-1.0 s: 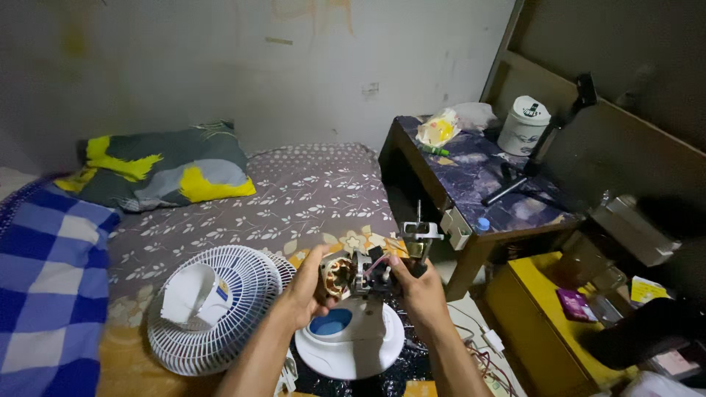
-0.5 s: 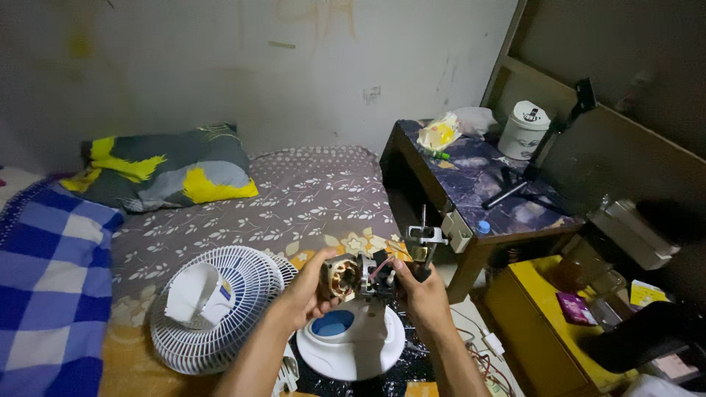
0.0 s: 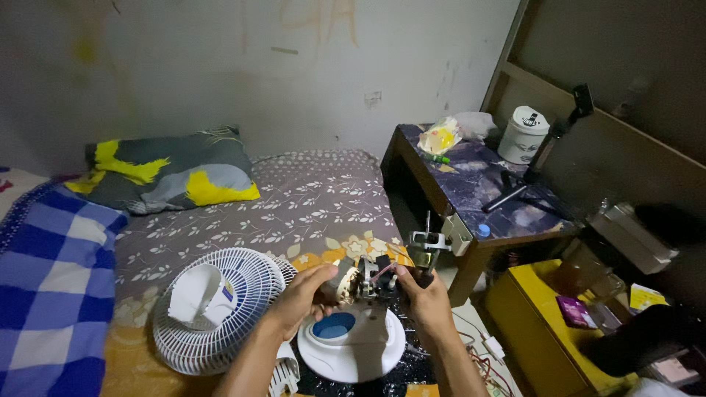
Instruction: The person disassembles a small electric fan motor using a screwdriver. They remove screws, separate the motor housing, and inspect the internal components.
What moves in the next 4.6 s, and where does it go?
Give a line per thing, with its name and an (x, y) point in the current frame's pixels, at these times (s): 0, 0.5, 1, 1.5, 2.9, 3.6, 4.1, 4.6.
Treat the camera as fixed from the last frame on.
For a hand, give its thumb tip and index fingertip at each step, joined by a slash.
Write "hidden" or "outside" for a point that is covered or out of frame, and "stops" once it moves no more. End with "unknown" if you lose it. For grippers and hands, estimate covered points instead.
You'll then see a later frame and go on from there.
fan motor stator with copper coils: (343, 282) (340, 285) (345, 284) (342, 285) (347, 285) (359, 289) (360, 285) (361, 283)
motor rotor with shaft and metal housing: (427, 245) (428, 247) (435, 253) (452, 263) (456, 273) stops
left hand: (334, 270)/(340, 278) (328, 287)/(340, 268) (354, 312)/(342, 262) (354, 316)/(342, 267) (353, 319)/(348, 264) (369, 325)/(363, 260) (387, 319)/(362, 261) (381, 316)/(362, 264)
right hand: (402, 267)/(400, 270) (402, 269)/(399, 270) (411, 273)/(408, 277) (414, 273)/(428, 282) (408, 277)/(426, 288) (415, 276)/(405, 283) (416, 271)/(409, 284) (416, 274)/(412, 287)

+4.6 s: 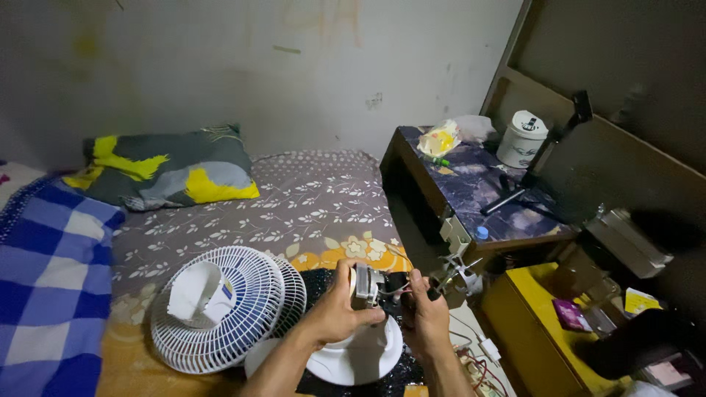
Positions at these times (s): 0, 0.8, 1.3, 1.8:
motor rotor with shaft and metal housing: (455, 275) (453, 275) (450, 272) (433, 269)
left hand: (381, 317)/(363, 264) (374, 312)/(366, 256) (371, 310)/(372, 256) (372, 316)/(379, 257)
right hand: (417, 275)/(412, 288) (410, 274)/(417, 289) (408, 272)/(412, 289) (416, 294)/(413, 302)

